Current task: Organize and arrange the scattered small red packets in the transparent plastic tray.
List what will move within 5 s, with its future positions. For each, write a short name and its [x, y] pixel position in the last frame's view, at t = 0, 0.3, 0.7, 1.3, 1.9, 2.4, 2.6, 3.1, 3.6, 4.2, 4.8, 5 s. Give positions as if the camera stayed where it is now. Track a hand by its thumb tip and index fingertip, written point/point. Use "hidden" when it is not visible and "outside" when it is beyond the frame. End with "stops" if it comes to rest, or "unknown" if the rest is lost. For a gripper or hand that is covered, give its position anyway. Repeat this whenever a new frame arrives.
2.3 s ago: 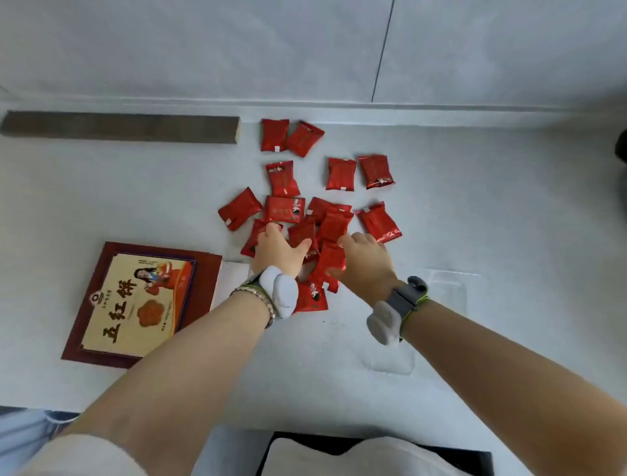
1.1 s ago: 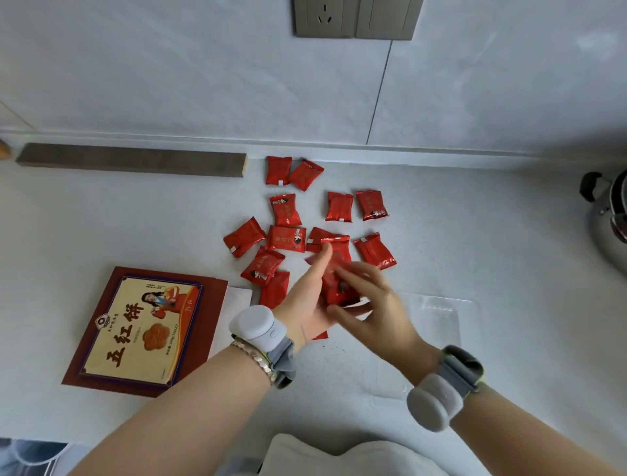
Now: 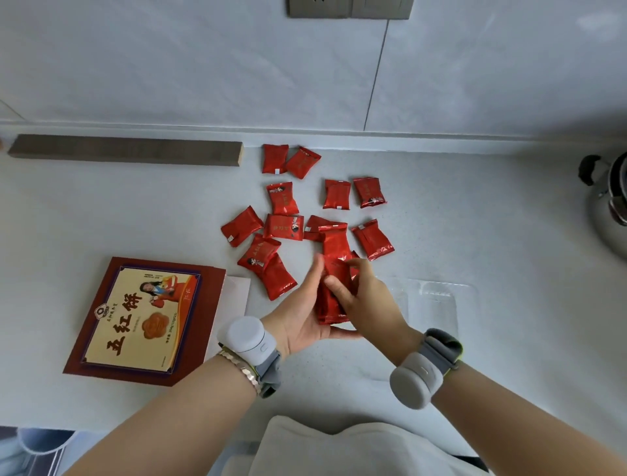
transparent plastic tray: [416, 332] [416, 332] [416, 332] [414, 333] [401, 328] [399, 338] stops
small red packet: [335, 242] [335, 242] [335, 242] [335, 242] [335, 242] [335, 242] [335, 242] [329, 246] [340, 229] [368, 256] [364, 284] [384, 282]
small red packet: [342, 274] [342, 274] [342, 274] [342, 274] [342, 274] [342, 274] [342, 274] [342, 274] [327, 249] [322, 259] [368, 295] [390, 293]
small red packet: [330, 292] [342, 300] [361, 330] [417, 323] [367, 353] [372, 368] stops
small red packet: [337, 285] [350, 294] [368, 328] [414, 306] [364, 341] [372, 347] stops
small red packet: [331, 310] [336, 314] [354, 331] [420, 343] [372, 364] [376, 381] stops
left hand: [323, 254]/[359, 282] [364, 264]/[375, 293] [391, 312]/[389, 327] [366, 339]/[368, 335] [347, 323]/[347, 324] [350, 341]/[349, 345] [339, 337]/[341, 336] [300, 264]/[309, 264] [333, 247]/[330, 244] [326, 249]/[328, 246] [337, 274]/[350, 255] [351, 331]/[333, 328]
right hand: [322, 277]/[343, 260] [353, 268]/[359, 257] [368, 341]/[352, 295] [397, 317]/[416, 288] [360, 345]/[364, 344] [366, 308]/[380, 311] [372, 259]/[381, 272] [319, 269]/[329, 234] [333, 224]/[339, 220] [369, 245]/[364, 241] [357, 287]/[358, 263] [381, 279]/[383, 269]

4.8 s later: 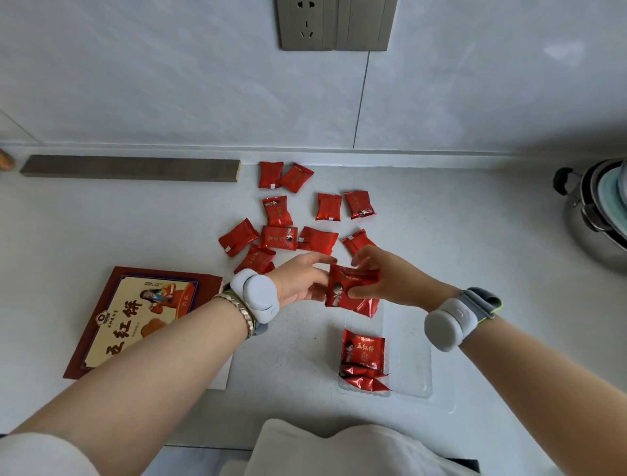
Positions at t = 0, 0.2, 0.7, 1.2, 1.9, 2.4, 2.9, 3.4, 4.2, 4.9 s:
transparent plastic tray: [386, 343] [386, 343] [376, 336] [350, 353] [355, 349] stops
small red packet: [317, 240] [317, 240] [317, 240] [317, 240] [317, 240] [317, 240] [317, 240] [321, 248] [330, 264] [361, 277]
small red packet: [359, 242] [359, 242] [359, 242] [359, 242] [359, 242] [359, 242] [359, 242] [344, 235] [342, 236] [381, 253]
small red packet: [255, 260] [255, 260] [255, 260] [255, 260] [255, 260] [255, 260] [268, 254] [280, 264] [316, 237] [344, 244]
small red packet: [271, 282] [271, 282] [271, 282] [271, 282] [271, 282] [271, 282] [271, 282] [288, 289] [313, 246] [316, 261]
small red packet: [353, 288] [374, 287] [382, 291] [385, 298] [365, 307] [346, 319] [352, 322] stops
small red packet: [356, 297] [377, 297] [378, 298] [380, 304] [358, 308] [338, 319] stops
small red packet: [362, 372] [362, 372] [344, 325] [334, 321] [322, 315] [320, 317] stops
small red packet: [363, 351] [363, 351] [356, 311] [340, 332] [329, 315] [327, 318] [330, 323] stops
small red packet: [365, 384] [365, 384] [337, 332] [328, 325] [316, 315] [313, 318] stops
left hand: [327, 278]/[339, 261] [342, 334]/[325, 332] [330, 301]/[336, 296] [352, 309]/[365, 311] [333, 323]/[337, 317] [326, 321]/[324, 287] [278, 264]/[259, 241] [281, 279]/[264, 251] [313, 245]/[319, 226] [320, 247]/[316, 238]
right hand: [346, 290]/[346, 268] [369, 283]/[371, 274] [376, 290]/[390, 282] [375, 293]/[392, 290] [355, 312]/[374, 307] [336, 320]/[348, 324] [333, 250]/[344, 222] [338, 249]/[322, 233] [344, 252]/[334, 227] [362, 249]/[364, 240]

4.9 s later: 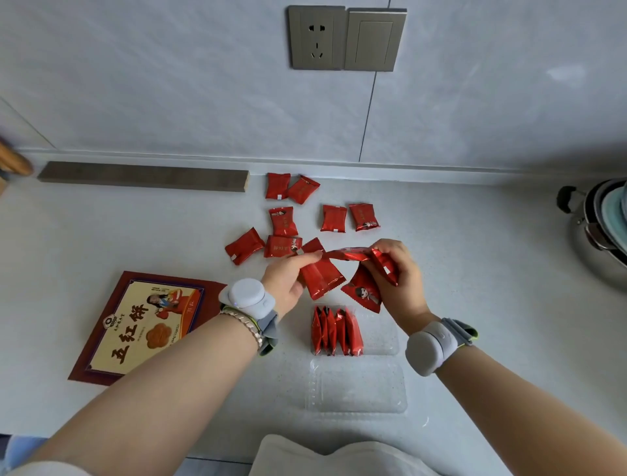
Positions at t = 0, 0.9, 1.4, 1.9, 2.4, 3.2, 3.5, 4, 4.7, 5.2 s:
small red packet: [363, 289] [374, 296] [377, 308] [368, 287] [328, 279] [338, 294] [347, 293] [350, 278] [355, 304] [362, 282]
small red packet: [384, 265] [394, 275] [395, 287] [395, 264] [375, 265] [351, 280] [354, 287] [355, 274] [363, 307] [366, 287]
small red packet: [348, 255] [360, 263] [359, 276] [326, 276] [323, 280] [334, 299] [343, 296] [346, 278] [349, 302] [358, 279]
small red packet: [319, 271] [308, 269] [315, 277] [314, 280] [315, 277] [329, 306] [336, 299] [340, 276] [345, 301] [352, 275]
left hand: [324, 257]/[320, 248] [307, 245]/[319, 264] [325, 265]/[328, 268] [334, 270]/[328, 261] [338, 279]/[332, 263] [351, 263]/[351, 275] [355, 260]/[356, 288] [358, 277]/[345, 266] [360, 284]/[353, 281] [361, 255]/[366, 272]
right hand: [365, 261]/[368, 252] [384, 268]/[380, 256] [375, 273]/[377, 269] [377, 254]/[379, 243] [367, 263]/[363, 241] [342, 284]/[348, 274] [348, 282]/[339, 279] [355, 270]/[346, 279] [349, 297]/[341, 293] [355, 296]/[374, 270]

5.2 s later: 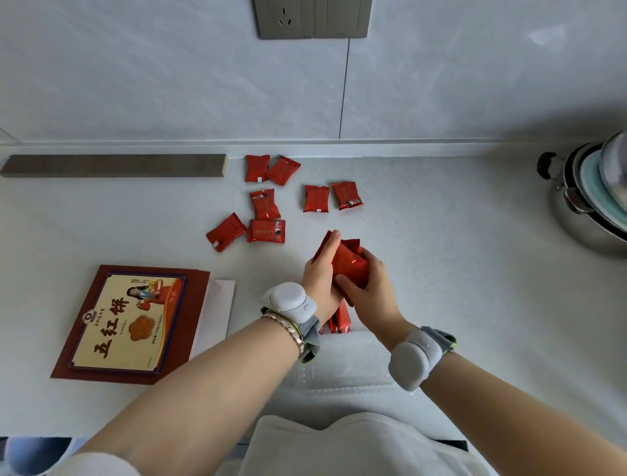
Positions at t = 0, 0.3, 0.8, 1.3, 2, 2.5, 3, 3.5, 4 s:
transparent plastic tray: [343, 336] [343, 336] [343, 336] [343, 336] [340, 348] [341, 350] [335, 337] [343, 331] [342, 329]
small red packet: [345, 260] [355, 284] [380, 292] [361, 294] [368, 317] [370, 327] [361, 313] [356, 303] [356, 303]
small red packet: [350, 264] [359, 287] [384, 289] [367, 293] [374, 319] [377, 328] [371, 315] [365, 303] [365, 303]
small red packet: [341, 257] [351, 282] [376, 294] [357, 294] [359, 314] [364, 325] [349, 306] stops
small red packet: [334, 253] [348, 280] [371, 298] [353, 294] [353, 312] [354, 323] [339, 306] stops
left hand: [342, 232]/[349, 250] [369, 265]/[364, 260] [344, 303]/[363, 279] [336, 333]/[351, 309] [353, 322]/[352, 296] [354, 321]/[358, 292] [306, 289]/[301, 299] [310, 284]/[308, 286] [320, 277]/[316, 279]
right hand: [338, 274]/[357, 246] [335, 285]/[347, 266] [365, 280]/[382, 273] [348, 297]/[376, 291] [364, 331]/[378, 333] [359, 330]/[378, 310] [360, 312]/[378, 322] [367, 291]/[379, 303] [336, 205]/[335, 187]

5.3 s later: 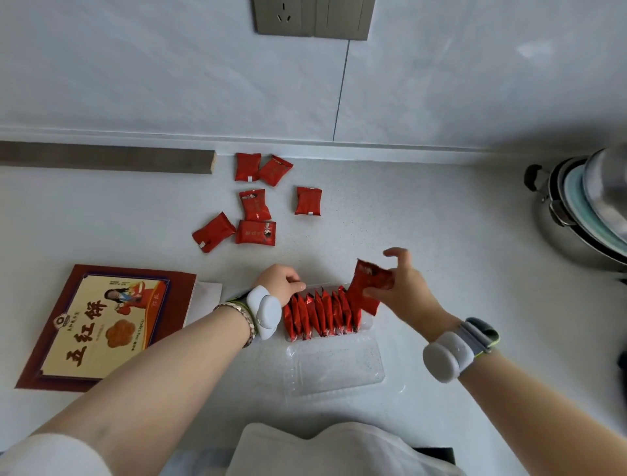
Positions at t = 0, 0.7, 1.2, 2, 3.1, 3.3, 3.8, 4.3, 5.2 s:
small red packet: [309, 201] [309, 201] [308, 199] [318, 233] [355, 245] [354, 255] [353, 251] [364, 261] [333, 275]
small red packet: [369, 286] [362, 308] stops
small red packet: [214, 232] [214, 232] [201, 235] [272, 261] [309, 279] [305, 282] [320, 283] [314, 264] [318, 278]
small red packet: [256, 233] [256, 233] [262, 235] [277, 236] [316, 246] [317, 250] [338, 254] [353, 267] [326, 278]
left hand: [302, 281]/[298, 282] [304, 282]/[298, 282] [269, 225]/[236, 195] [285, 230]/[277, 239] [312, 244]/[318, 246] [314, 249]/[316, 250] [325, 271]/[333, 254] [303, 280]/[307, 276] [309, 274]/[312, 262]
right hand: [367, 290]/[378, 256] [368, 299]/[373, 310] [304, 211]/[303, 191] [319, 236]/[315, 226] [345, 245]/[346, 243] [360, 244]/[350, 250] [360, 239]/[341, 253] [369, 245]/[358, 262] [325, 285]/[315, 276]

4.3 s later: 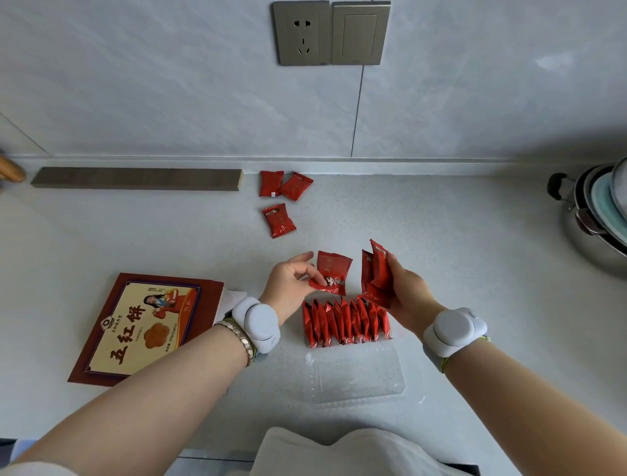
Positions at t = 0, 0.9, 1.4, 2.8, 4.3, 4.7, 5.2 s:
transparent plastic tray: [352, 346] [352, 346] [352, 345] [360, 316] [368, 319] stops
small red packet: [296, 185] [296, 185] [296, 185] [296, 185] [278, 195] [252, 199] [245, 203]
small red packet: [279, 220] [279, 220] [279, 220] [279, 220] [276, 210] [258, 212] [251, 218]
small red packet: [381, 270] [350, 283] [353, 304] [339, 357] hidden hidden hidden
small red packet: [332, 272] [335, 286] [345, 313] [320, 357] hidden hidden hidden
small red packet: [370, 276] [343, 286] [349, 308] [329, 357] hidden hidden hidden
left hand: [322, 287]/[325, 283] [327, 281]/[329, 269] [306, 287]/[300, 298] [317, 320]/[313, 325] [268, 170]/[289, 185] [264, 189]/[263, 189] [248, 181]/[255, 193]
right hand: [385, 254]/[374, 270] [341, 290]/[332, 282] [342, 295]/[341, 305] [322, 329]/[341, 343] [277, 189]/[274, 174] [269, 193]/[260, 174] [277, 172]/[273, 171]

